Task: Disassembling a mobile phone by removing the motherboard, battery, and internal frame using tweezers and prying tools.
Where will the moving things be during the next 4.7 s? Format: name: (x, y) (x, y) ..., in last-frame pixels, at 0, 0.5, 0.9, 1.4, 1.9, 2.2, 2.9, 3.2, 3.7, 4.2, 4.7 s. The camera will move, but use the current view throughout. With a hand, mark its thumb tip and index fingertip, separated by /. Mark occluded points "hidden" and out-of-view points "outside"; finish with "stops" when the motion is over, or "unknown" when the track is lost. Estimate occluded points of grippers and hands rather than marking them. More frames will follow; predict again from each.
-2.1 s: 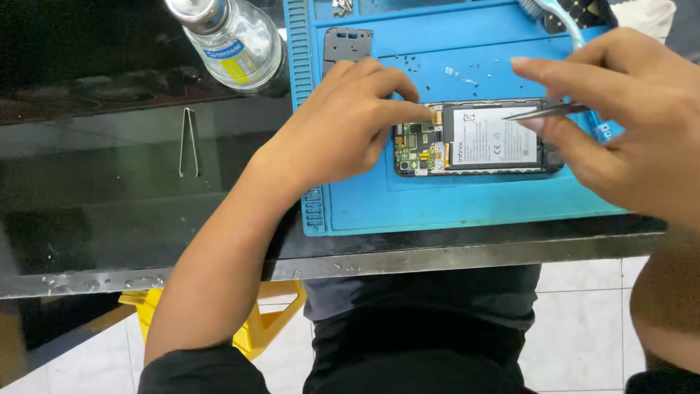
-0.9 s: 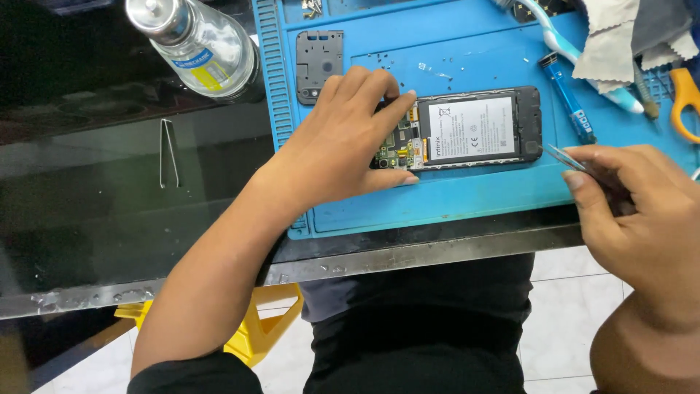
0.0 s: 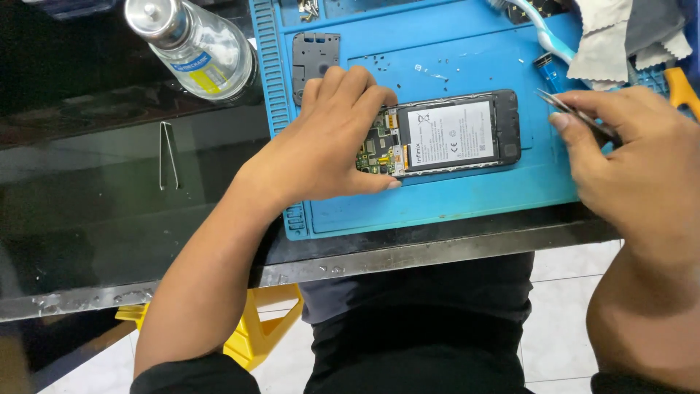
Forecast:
pointed steel tweezers: (585, 118) (579, 109) (573, 99) (569, 93) (566, 93) (568, 93) (564, 93) (575, 135) (564, 181) (557, 185) (561, 189)
right hand: (560, 118)/(566, 95) (560, 106)/(563, 92) (556, 98)/(564, 85) (559, 92)/(567, 80) (557, 95)/(567, 81) (558, 94)/(566, 82) (551, 94)/(561, 79) (559, 137)/(567, 124) (542, 184)/(548, 170) (544, 178)/(549, 174) (539, 184)/(550, 176)

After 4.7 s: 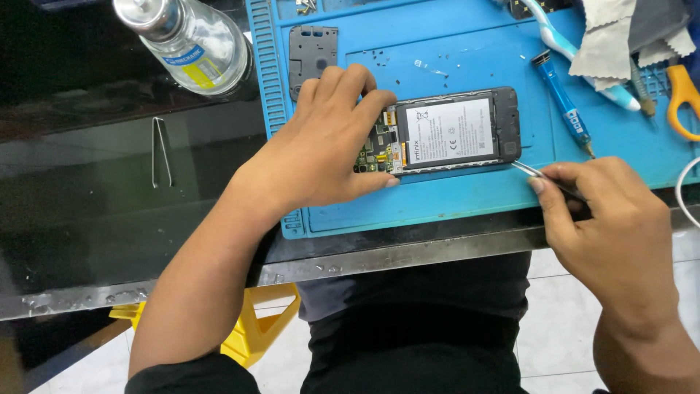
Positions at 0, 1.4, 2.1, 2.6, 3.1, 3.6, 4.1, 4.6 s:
opened smartphone with white battery: (435, 131) (438, 129) (442, 115) (439, 97) (438, 114) (439, 117) (443, 112) (427, 106)
pointed steel tweezers: (560, 187) (575, 173) (648, 137) (656, 139) (635, 206) (629, 211) (635, 204) (624, 125)
narrow black speaker cover: (507, 125) (509, 121) (517, 93) (520, 70) (515, 102) (514, 108) (520, 101) (498, 81)
left hand: (393, 183)/(389, 101) (425, 185)/(417, 94) (440, 165)/(433, 57) (444, 151)/(412, 44) (439, 167)/(418, 57) (439, 170)/(423, 61) (440, 165)/(428, 58) (423, 156)/(413, 51)
right hand: (538, 182)/(549, 174) (555, 164)/(559, 154) (637, 142)/(629, 110) (647, 144)/(660, 117) (597, 204)/(626, 199) (577, 205)/(631, 213) (583, 209)/(602, 200) (559, 117)/(546, 107)

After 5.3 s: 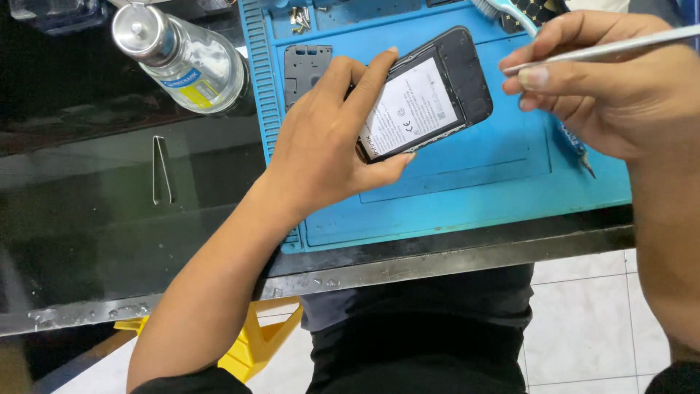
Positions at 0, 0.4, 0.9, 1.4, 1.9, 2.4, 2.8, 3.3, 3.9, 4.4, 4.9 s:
opened smartphone with white battery: (402, 109) (391, 105) (392, 102) (393, 114) (396, 103) (393, 102) (389, 101) (387, 96) (387, 95) stops
pointed steel tweezers: (607, 49) (598, 52) (603, 68) (599, 60) (568, 59) (557, 42) (591, 16) outside outside outside outside
narrow black speaker cover: (468, 77) (460, 85) (458, 79) (461, 102) (461, 81) (457, 79) (451, 76) (452, 66) (449, 60) (447, 42) (452, 50)
left hand: (407, 152)/(387, 55) (406, 163)/(384, 44) (403, 152)/(389, 49) (402, 167)/(398, 60) (405, 149)/(390, 47) (406, 145)/(391, 49) (403, 144)/(386, 49) (403, 136)/(384, 38) (403, 134)/(381, 35) (405, 124)/(381, 28) (407, 124)/(387, 30)
right hand: (529, 78)/(528, 55) (520, 64)/(539, 44) (517, 78)/(534, 76) (528, 76)/(557, 51) (515, 94)/(485, 73) (500, 83)/(480, 68) (491, 76)/(470, 72) (490, 41)/(468, 53) (495, 50)/(470, 42) (436, 62)/(468, 45) (436, 64)/(470, 63)

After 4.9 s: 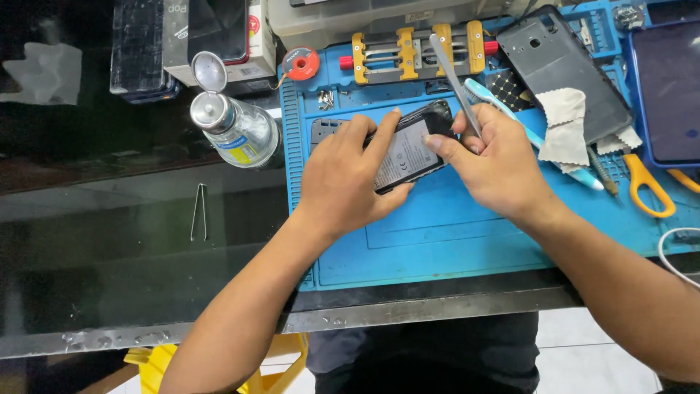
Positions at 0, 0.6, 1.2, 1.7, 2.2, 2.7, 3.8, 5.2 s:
opened smartphone with white battery: (394, 156) (395, 153) (397, 154) (395, 162) (388, 162) (352, 154) (401, 196) (394, 186)
pointed steel tweezers: (457, 90) (464, 95) (470, 88) (501, 80) (494, 102) (489, 84) (483, 75) (462, 138)
narrow black speaker cover: (444, 129) (447, 132) (453, 133) (476, 123) (471, 136) (467, 119) (427, 128) (427, 128)
left hand: (409, 183)/(393, 114) (408, 186)/(388, 113) (410, 188)/(391, 114) (410, 194)/(395, 119) (404, 195)/(389, 117) (367, 194)/(347, 106) (407, 233)/(408, 156) (402, 224)/(399, 150)
right hand: (432, 138)/(458, 139) (445, 134)/(459, 128) (468, 110)/(466, 131) (495, 99)/(496, 119) (484, 114)/(487, 131) (483, 98)/(486, 101) (494, 83)/(479, 86) (445, 159)/(451, 159)

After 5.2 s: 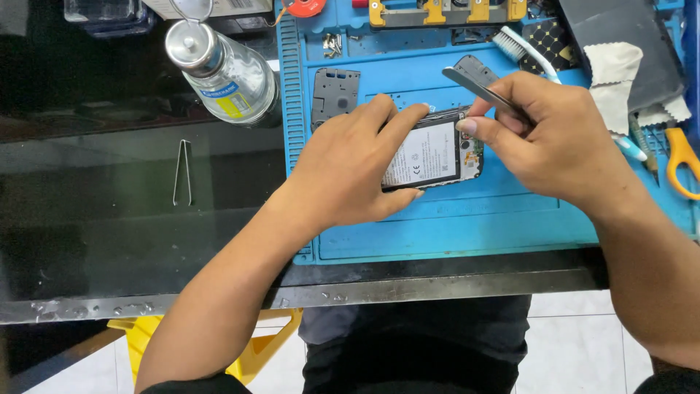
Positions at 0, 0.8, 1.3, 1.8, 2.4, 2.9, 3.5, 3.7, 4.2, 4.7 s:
opened smartphone with white battery: (410, 153) (412, 145) (409, 135) (412, 141) (416, 142) (410, 136) (410, 142) (406, 148) (400, 127) (401, 128)
pointed steel tweezers: (494, 100) (539, 59) (509, 97) (497, 105) (469, 130) (563, 49) (573, 96) (587, 91) (503, 126) (489, 129)
left hand: (415, 196)/(420, 110) (419, 185)/(416, 94) (419, 178)/(405, 85) (420, 184)/(413, 88) (424, 184)/(414, 91) (421, 179)/(408, 85) (419, 187)/(409, 93) (416, 191)/(410, 99) (413, 173)/(391, 80) (414, 173)/(394, 80)
right hand: (472, 124)/(479, 123) (499, 98)/(496, 94) (478, 119)/(489, 106) (474, 120)/(483, 85) (469, 135)/(457, 102) (538, 80)/(521, 75) (586, 77)/(548, 40) (595, 68)/(571, 46) (495, 130)/(494, 114) (484, 137)/(488, 122)

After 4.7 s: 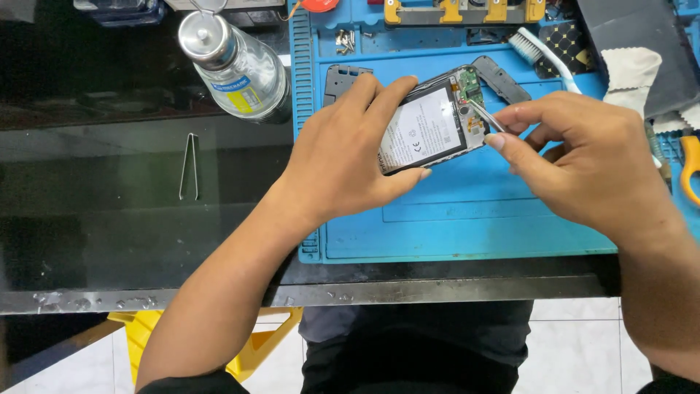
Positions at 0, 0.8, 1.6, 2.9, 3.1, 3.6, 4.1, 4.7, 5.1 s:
opened smartphone with white battery: (413, 128) (426, 141) (443, 182) (431, 182) stops
pointed steel tweezers: (503, 131) (550, 125) (568, 117) (555, 117) (554, 118) (553, 119) (563, 104) (571, 100) (480, 158)
thin black antenna cable: hidden hidden (492, 133) (471, 136) (470, 137) (468, 137) (458, 133) hidden hidden
left hand: (425, 174)/(410, 79) (435, 185)/(426, 90) (443, 221)/(451, 143) (408, 147)/(425, 136) (404, 145)/(425, 140) (397, 140)/(435, 132) (398, 131)/(413, 128) (356, 195)/(355, 136) (311, 57)/(315, 57)
right hand: (498, 140)/(503, 124) (495, 138)/(514, 104) (527, 119)/(539, 109) (520, 117)/(529, 111) (521, 117)/(528, 111) (520, 118)/(529, 117) (527, 109)/(539, 105) (527, 103)/(543, 80) (450, 164)/(441, 154)

